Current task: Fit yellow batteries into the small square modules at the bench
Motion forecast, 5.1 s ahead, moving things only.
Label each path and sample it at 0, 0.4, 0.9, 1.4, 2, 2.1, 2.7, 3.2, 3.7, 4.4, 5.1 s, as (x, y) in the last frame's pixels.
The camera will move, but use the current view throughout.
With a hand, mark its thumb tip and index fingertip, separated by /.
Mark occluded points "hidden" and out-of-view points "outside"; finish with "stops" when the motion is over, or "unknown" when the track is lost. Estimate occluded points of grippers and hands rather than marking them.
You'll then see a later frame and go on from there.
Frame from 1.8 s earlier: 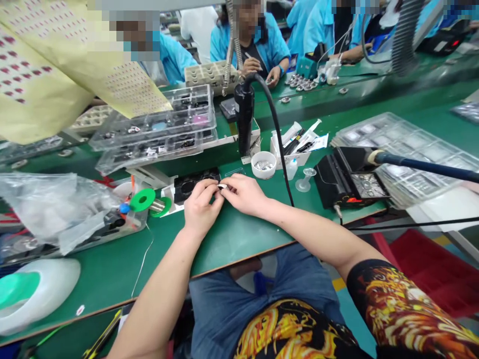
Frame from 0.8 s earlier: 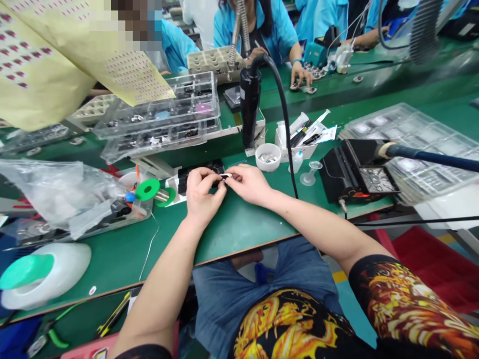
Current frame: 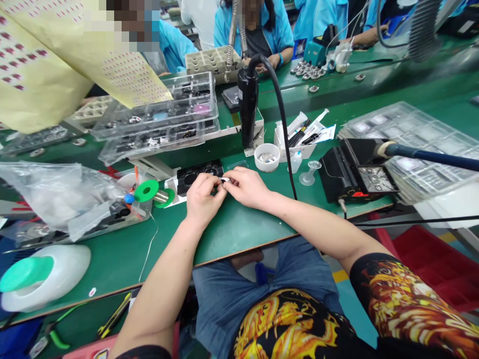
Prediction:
square black module with white frame and yellow battery: (223, 182) (224, 182) (224, 181) (223, 181) (223, 182) (223, 181) (225, 182) (227, 184) (228, 184) (223, 193) (220, 201)
left hand: (219, 185)/(222, 186) (219, 186)/(221, 187) (219, 186)/(221, 188) (221, 185)/(222, 181) (222, 187)/(224, 188) (222, 187)/(223, 188) (223, 187)/(225, 189) (223, 188)/(225, 190) (223, 188)/(226, 191) (212, 181)/(208, 180) unknown
right hand: (225, 184)/(222, 182) (225, 183)/(221, 182) (226, 182)/(222, 182) (226, 181)/(223, 182) (227, 183)/(223, 182) (227, 183)/(223, 182) (229, 182)/(224, 182) (230, 181)/(226, 184) (230, 181)/(228, 186) (225, 187)/(223, 190) (222, 195)/(222, 199)

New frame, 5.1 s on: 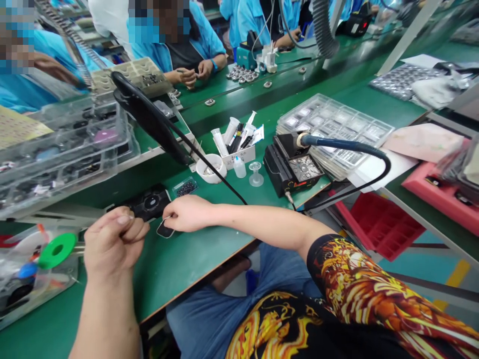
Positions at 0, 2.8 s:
square black module with white frame and yellow battery: (165, 229) (171, 243)
right hand: (165, 223)/(169, 227) (173, 234)/(171, 241)

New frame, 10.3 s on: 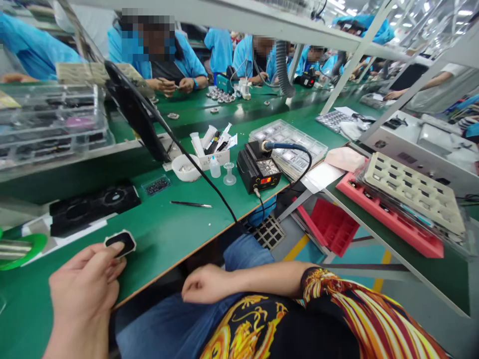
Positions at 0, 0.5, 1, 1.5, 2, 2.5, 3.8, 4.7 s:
square black module with white frame and yellow battery: (121, 243) (99, 251) (130, 341) (157, 316) (154, 308) (147, 305) (154, 307) (149, 307)
left hand: (129, 240)/(112, 253) (90, 248)/(81, 276) (133, 342)/(129, 349) (159, 316)/(157, 324) (156, 309)/(153, 317) (147, 303)/(144, 312) (152, 311)/(146, 322) (150, 308)/(145, 317)
right hand: (186, 303)/(185, 299) (182, 265)/(181, 256) (155, 275)/(156, 277) (166, 291)/(168, 297) (176, 279)/(171, 273) (213, 282)/(215, 282) (163, 296)/(169, 301) (163, 270)/(168, 269)

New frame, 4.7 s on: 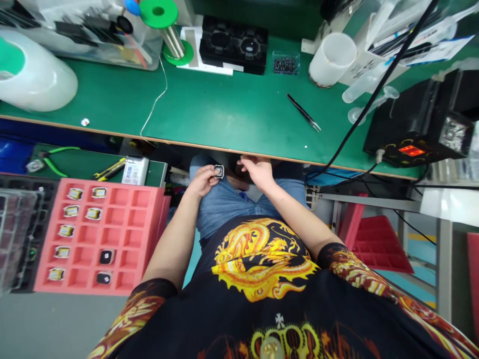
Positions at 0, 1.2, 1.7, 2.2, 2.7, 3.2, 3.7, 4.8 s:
square black module with white frame and yellow battery: (219, 172) (235, 179) (232, 179) (228, 180) (106, 199) (85, 232) (86, 231) (89, 233)
left hand: (220, 173)/(214, 175) (237, 183)/(232, 174) (235, 184)/(232, 177) (229, 186)/(226, 176) (112, 199)/(104, 193) (89, 233)/(84, 229) (89, 232)/(85, 227) (116, 252)/(112, 256)
right hand: (240, 157)/(242, 159) (236, 180)/(237, 175) (233, 184)/(233, 178) (238, 178)/(237, 172) (245, 184)/(245, 181) stops

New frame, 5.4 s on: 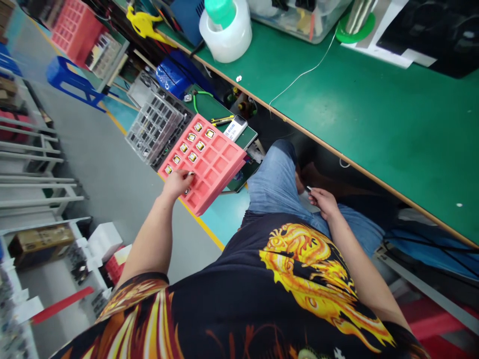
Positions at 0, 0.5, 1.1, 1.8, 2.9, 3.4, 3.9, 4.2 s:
square black module with white frame and yellow battery: (191, 177) (252, 167) (355, 214) (357, 222) (361, 222) (353, 207) (352, 194) (348, 200)
white rounded square pad: (309, 188) (309, 189) (432, 196) (413, 172) (417, 172) stops
left hand: (193, 178)/(192, 180) (249, 166)/(249, 161) (341, 204)/(343, 200) (342, 213)/(341, 210) (346, 215)/(344, 212) (341, 202)/(338, 194) (335, 199)/(343, 190) (323, 208)/(342, 198)
right hand: (307, 192)/(310, 190) (306, 193)/(307, 189) (415, 206)/(438, 185) (402, 179)/(416, 165) (402, 178)/(418, 166) (410, 186)/(427, 165) (350, 205)/(365, 184) (324, 201)/(330, 185)

